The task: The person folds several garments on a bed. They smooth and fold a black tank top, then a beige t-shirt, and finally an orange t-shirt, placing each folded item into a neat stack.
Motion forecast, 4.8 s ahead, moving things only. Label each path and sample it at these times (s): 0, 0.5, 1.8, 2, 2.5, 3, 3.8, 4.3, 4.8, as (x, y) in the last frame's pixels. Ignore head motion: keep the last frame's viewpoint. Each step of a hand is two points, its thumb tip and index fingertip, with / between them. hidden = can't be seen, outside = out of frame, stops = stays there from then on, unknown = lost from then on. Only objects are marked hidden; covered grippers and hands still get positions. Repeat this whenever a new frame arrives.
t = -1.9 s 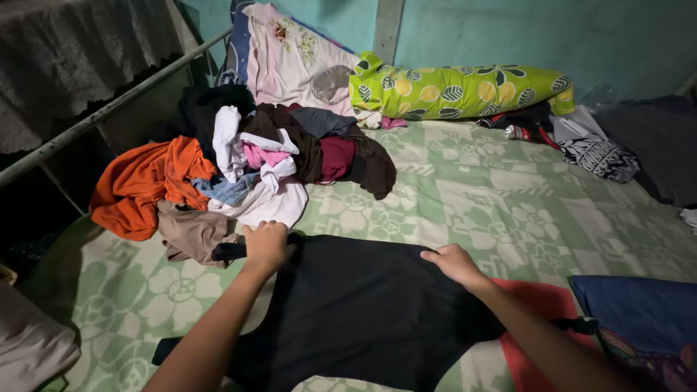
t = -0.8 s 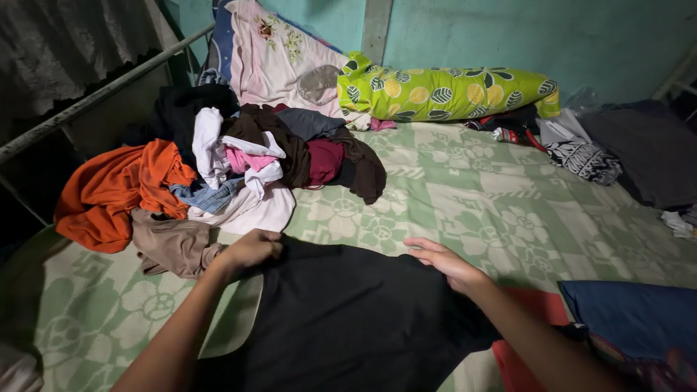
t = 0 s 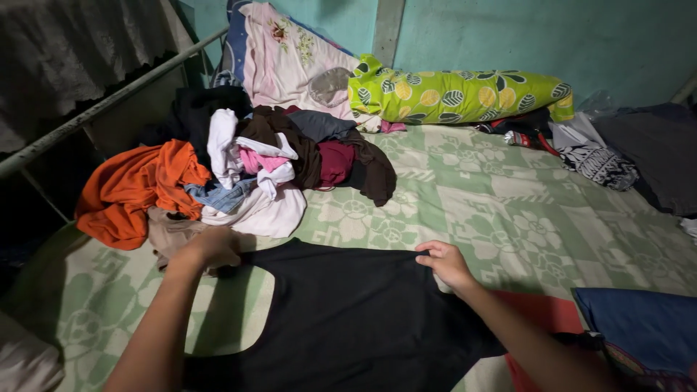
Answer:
black tank top bodysuit: (354, 318) (347, 319) (352, 320) (349, 318) (348, 318) (348, 317) (352, 318) (350, 317) (355, 334)
left hand: (234, 264)/(236, 255) (223, 226)/(219, 225) (291, 248)/(293, 235) (291, 238)/(289, 232) (286, 251)/(268, 236) (213, 235)/(215, 227) (209, 235)/(214, 218) outside outside
right hand: (417, 259)/(416, 250) (417, 268)/(430, 272) (428, 259)/(428, 242) (428, 280)/(443, 269) (491, 314)/(501, 303) (533, 310)/(544, 314) (618, 313)/(630, 316) outside outside

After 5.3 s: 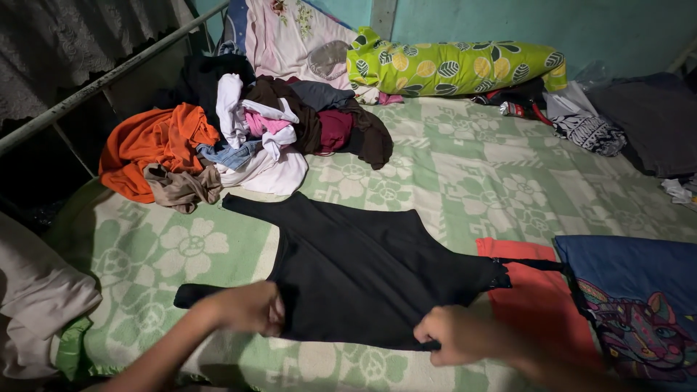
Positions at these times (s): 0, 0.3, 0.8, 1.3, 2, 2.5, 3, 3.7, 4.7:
black tank top bodysuit: (354, 274) (346, 256) (349, 254) (348, 257) (352, 256) (348, 258) (354, 259) (348, 264) (374, 262)
left hand: (274, 335)/(276, 330) (299, 250)/(287, 255) (197, 286)/(199, 271) (220, 243)/(233, 228) (292, 250)/(285, 244) (285, 253)/(277, 241) (302, 202)/(298, 188) (274, 243)/(286, 236) (240, 211)/(227, 196)
right hand: (435, 355)/(428, 342) (429, 273)/(431, 273) (441, 294)/(455, 291) (437, 280)/(440, 274) (434, 271)/(426, 263) (427, 259)/(427, 257) (413, 229)/(415, 215) (430, 258)/(417, 250) (247, 271)/(254, 254)

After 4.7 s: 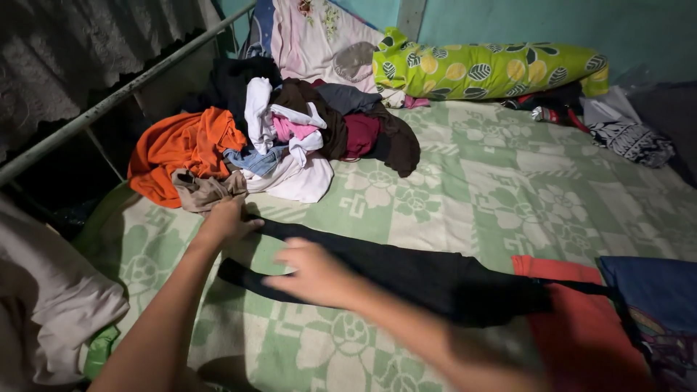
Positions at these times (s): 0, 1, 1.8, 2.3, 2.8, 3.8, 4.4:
black tank top bodysuit: (397, 278) (422, 286) (431, 277) (387, 283) (387, 288) (402, 289) (386, 290)
left hand: (261, 220)/(250, 204) (384, 254)/(379, 244) (376, 260)/(378, 249) (471, 281)/(471, 268) (583, 299)/(587, 297) (402, 279)/(401, 271) (393, 286)/(386, 273)
right hand: (271, 288)/(278, 268) (366, 306)/(368, 296) (381, 311)/(378, 301) (558, 337)/(552, 321) (667, 345)/(659, 327) (493, 291)/(497, 280) (406, 277)/(413, 268)

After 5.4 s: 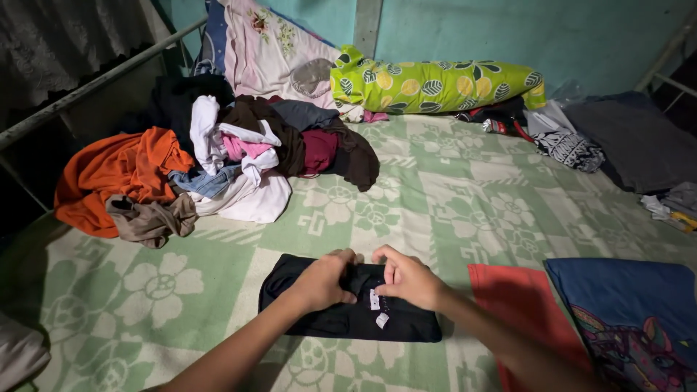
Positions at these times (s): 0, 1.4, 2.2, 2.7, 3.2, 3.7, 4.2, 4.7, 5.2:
black tank top bodysuit: (351, 305) (340, 295) (301, 305) (310, 295) (297, 297) (311, 305) (334, 294) (437, 248) (512, 236)
left hand: (347, 302)/(351, 267) (376, 334)/(375, 286) (289, 241)/(282, 274) (292, 260)/(288, 257) (304, 268)/(281, 270) (294, 299)/(306, 263) (311, 275)/(314, 256) (396, 220)/(390, 218) (480, 214)/(471, 215)
right hand: (380, 294)/(378, 268) (406, 294)/(403, 290) (284, 283)/(298, 278) (268, 309)/(300, 266) (321, 272)/(338, 246) (311, 279)/(315, 248) (333, 248)/(332, 251) (446, 212)/(436, 217) (522, 219)/(515, 222)

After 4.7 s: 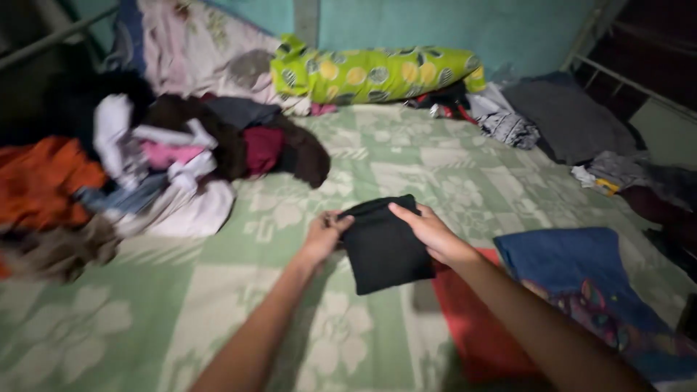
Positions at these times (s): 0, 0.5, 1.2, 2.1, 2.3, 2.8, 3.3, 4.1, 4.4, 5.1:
black tank top bodysuit: (387, 245) (466, 218) (462, 220) (475, 215) (464, 215) (453, 234) stops
beige top: (57, 249) (57, 249) (57, 249) (57, 249) (57, 249) (57, 249) (108, 246) (121, 272) (194, 243) (332, 305)
left hand: (348, 218)/(342, 216) (433, 202)/(425, 203) (425, 202)/(412, 185) (464, 250)/(432, 199) (445, 244)/(413, 202) (209, 219)/(203, 215) (82, 241)/(52, 234) (107, 205)/(105, 211) (12, 122)/(30, 132) (310, 188)/(302, 184)
right hand: (394, 205)/(386, 211) (472, 202)/(467, 206) (467, 201)/(477, 194) (456, 211)/(464, 197) (450, 213)/(461, 199) (332, 190)/(334, 176) (149, 227)/(148, 203) (138, 230)/(141, 213) (225, 147)/(240, 166) (362, 157)/(340, 135)

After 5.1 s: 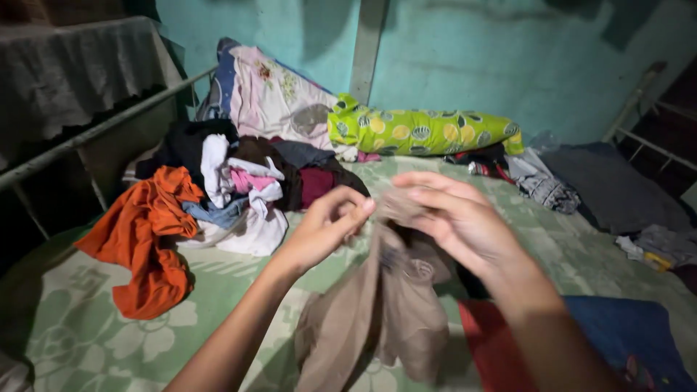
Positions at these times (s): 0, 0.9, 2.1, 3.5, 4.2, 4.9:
beige top: (381, 305) (401, 244) (319, 313) (336, 274) (337, 279) (332, 190)
left hand: (370, 213)/(362, 211) (321, 213)/(323, 210) (283, 362)/(285, 344) (245, 234)/(254, 241) (254, 230)/(257, 234) (235, 154)/(242, 162)
right hand: (416, 192)/(399, 175) (484, 184)/(469, 177) (367, 340)/(365, 336) (445, 264)/(440, 251) (437, 251)/(430, 253) (488, 211)/(485, 213)

